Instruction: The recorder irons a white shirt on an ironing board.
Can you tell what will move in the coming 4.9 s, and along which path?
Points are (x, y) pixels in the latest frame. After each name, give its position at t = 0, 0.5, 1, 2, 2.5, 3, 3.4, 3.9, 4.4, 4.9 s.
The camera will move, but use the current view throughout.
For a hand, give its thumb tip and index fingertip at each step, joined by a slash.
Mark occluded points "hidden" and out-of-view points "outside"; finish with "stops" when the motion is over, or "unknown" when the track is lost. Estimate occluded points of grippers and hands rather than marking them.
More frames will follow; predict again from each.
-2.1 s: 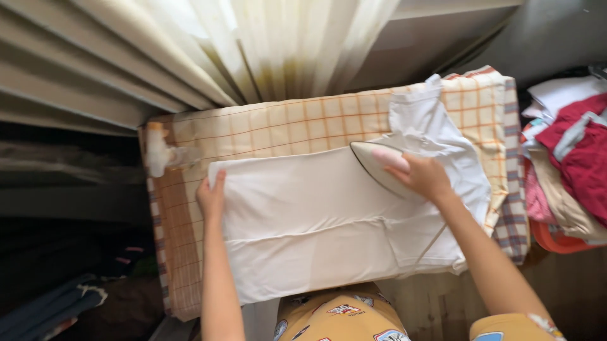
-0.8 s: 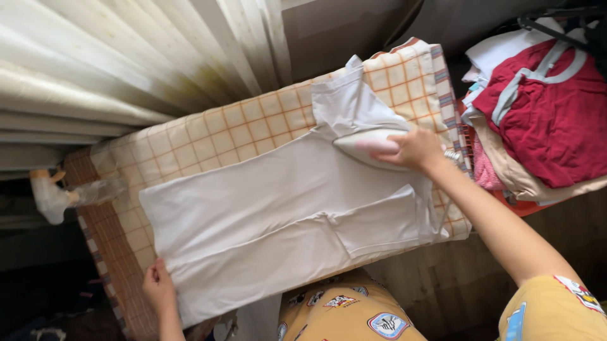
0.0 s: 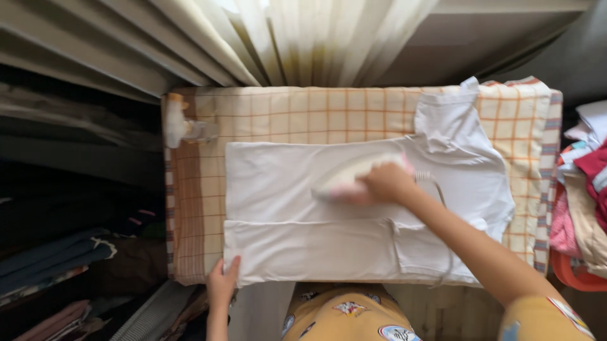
white and pink iron: (360, 180) (278, 164) (233, 169) (369, 180) (497, 212) (576, 209) (575, 137) (571, 132) (557, 135) (557, 135)
white T-shirt: (365, 210) (365, 210) (365, 210) (365, 210) (365, 210) (361, 212) (373, 207) (373, 209) (359, 216) (364, 232)
left hand: (238, 258)/(233, 266) (231, 265)/(228, 264) (230, 271)/(229, 268) (237, 194)/(235, 203) (247, 181)/(243, 186) (438, 139)/(420, 135) (425, 112)/(422, 108) (414, 123)/(405, 117) (322, 169)/(321, 156) (223, 201)/(234, 191)
right hand: (350, 200)/(364, 184) (262, 176)/(285, 168) (209, 177)/(234, 171) (360, 180)/(381, 183) (501, 207)/(518, 211) (587, 197)/(603, 205) (575, 160)/(597, 145) (567, 161)/(592, 153) (400, 125)/(392, 118) (518, 211)/(521, 205)

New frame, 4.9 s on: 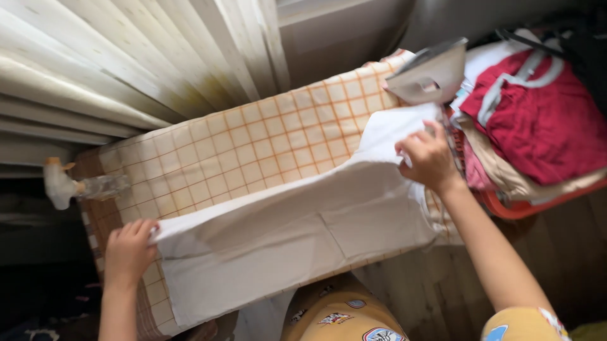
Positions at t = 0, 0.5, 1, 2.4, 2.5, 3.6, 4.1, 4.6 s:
white T-shirt: (299, 223) (300, 235) (307, 238) (286, 203) (280, 203) (277, 210) stops
left hand: (151, 241)/(158, 229) (184, 279)/(186, 268) (194, 245)/(185, 236) (244, 231)/(252, 224) (238, 226)/(243, 220) (337, 222)/(343, 229) (333, 221)/(319, 220) (304, 202)/(296, 198)
right hand: (404, 158)/(400, 152) (387, 261)/(379, 247) (408, 170)/(410, 162) (380, 214)/(391, 216) (379, 213)/(387, 217) (394, 223)/(389, 226) (384, 222)/(388, 223) (389, 140)/(393, 138)

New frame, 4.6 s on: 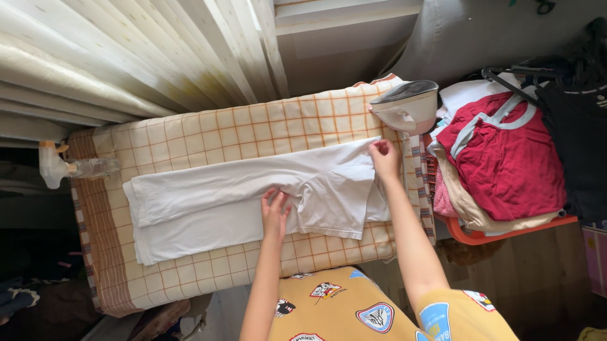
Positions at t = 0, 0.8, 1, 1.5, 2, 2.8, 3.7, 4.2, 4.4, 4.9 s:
white and pink iron: (407, 107) (383, 115) (320, 182) (358, 191) (347, 185) (356, 203) (249, 165) (152, 181) (116, 190) (132, 157)
white T-shirt: (258, 199) (260, 198) (254, 197) (255, 202) (258, 200) (258, 198) (251, 201) (231, 202) (230, 199) (224, 203)
left hand: (280, 195)/(273, 190) (281, 187)/(284, 190) (279, 187)/(283, 193) (275, 186)/(275, 192) (200, 194)/(200, 196) (143, 199)/(125, 207) (103, 190)/(85, 187) (97, 230)/(83, 224) (101, 226)/(91, 226) (101, 216)/(91, 228)
right hand: (371, 145)/(376, 143) (385, 120)/(392, 123) (323, 179)/(329, 177) (359, 186)/(368, 186) (340, 181)/(354, 188) (357, 193)/(367, 199) (240, 179)/(259, 164) (138, 197)/(159, 178) (99, 205)/(122, 186) (111, 168)/(140, 150)

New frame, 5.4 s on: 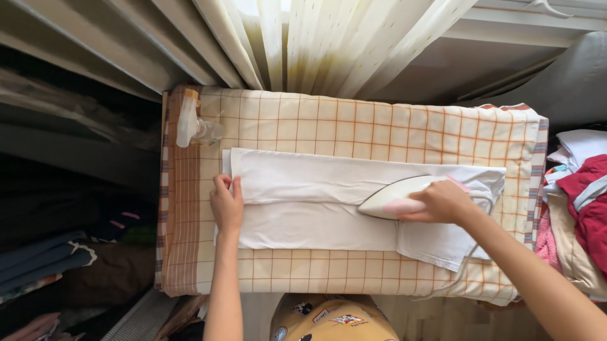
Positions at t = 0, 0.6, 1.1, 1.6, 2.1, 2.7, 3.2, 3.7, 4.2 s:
white and pink iron: (406, 199) (312, 189) (261, 198) (281, 193) (340, 179) (353, 156) (292, 155) (373, 155) (269, 174)
left hand: (239, 178)/(230, 181) (220, 186)/(204, 183) (184, 217)/(180, 207) (183, 214)/(182, 207) (241, 166)/(232, 162) (207, 161)/(206, 157) (195, 182)/(198, 178) (188, 186)/(190, 182) (186, 185)/(188, 181)
right hand: (402, 219)/(413, 204) (299, 210)/(319, 195) (244, 212)/(268, 201) (265, 202)/(285, 187) (330, 183)/(351, 167) (344, 159)/(355, 156) (286, 140)/(298, 146) (353, 142)/(367, 146) (252, 187)/(273, 177)

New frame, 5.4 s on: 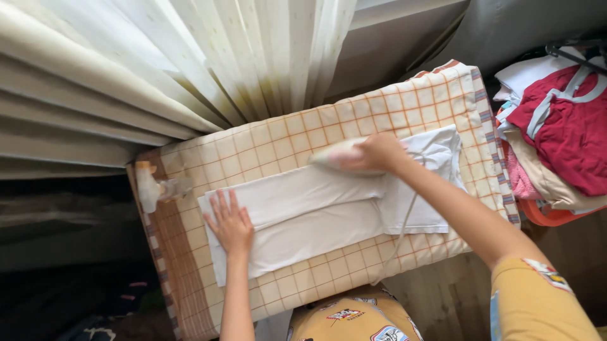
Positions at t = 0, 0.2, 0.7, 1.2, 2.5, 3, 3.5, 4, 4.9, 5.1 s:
white and pink iron: (353, 157) (382, 136) (336, 185) (347, 189) (318, 253) (298, 266) (458, 218) (493, 126) (496, 119) (496, 119)
white T-shirt: (337, 204) (337, 204) (337, 204) (337, 204) (337, 204) (337, 204) (337, 204) (333, 212) stops
left hand: (245, 208)/(232, 191) (242, 202)/(228, 185) (240, 188)/(234, 191) (211, 209)/(210, 223) (222, 262)/(220, 272) (194, 285)/(201, 284) (398, 235)/(398, 233) (458, 232)/(459, 225) (428, 187)/(429, 183) (380, 150)/(401, 162)
right hand: (344, 167)/(358, 153) (377, 145)/(391, 134) (330, 205)/(341, 190) (343, 211)/(354, 195) (308, 281)/(324, 267) (284, 297)/(299, 282) (463, 208)/(465, 213) (493, 109)/(502, 111) (453, 198)/(445, 193) (447, 160)/(448, 154)

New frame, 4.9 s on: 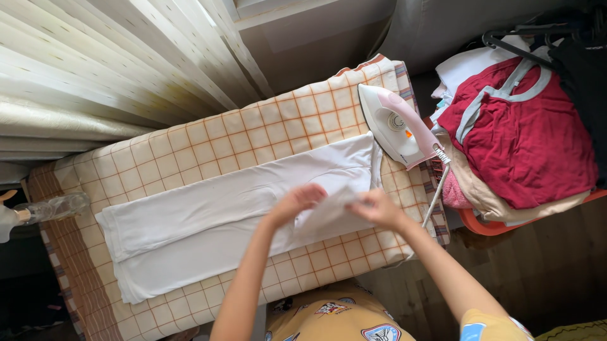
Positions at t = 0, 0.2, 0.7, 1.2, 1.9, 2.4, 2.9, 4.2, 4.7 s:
white and pink iron: (398, 126) (398, 126) (398, 126) (398, 126) (398, 126) (386, 121) (334, 183) (382, 95) (380, 88)
left hand: (319, 204)/(325, 196) (269, 163)/(301, 172) (288, 192)/(286, 188) (293, 195)/(290, 185) (254, 217)/(266, 211) (272, 211)/(275, 214) (291, 210)/(289, 211) (375, 236)/(381, 190) (361, 196)/(368, 174)
right hand: (352, 211)/(347, 205) (348, 170)/(353, 161) (356, 170)/(346, 165) (358, 177)/(348, 163) (361, 145)/(361, 144) (389, 111)/(410, 95) (331, 179)/(346, 178) (378, 92)/(392, 78) (372, 77)/(387, 65)

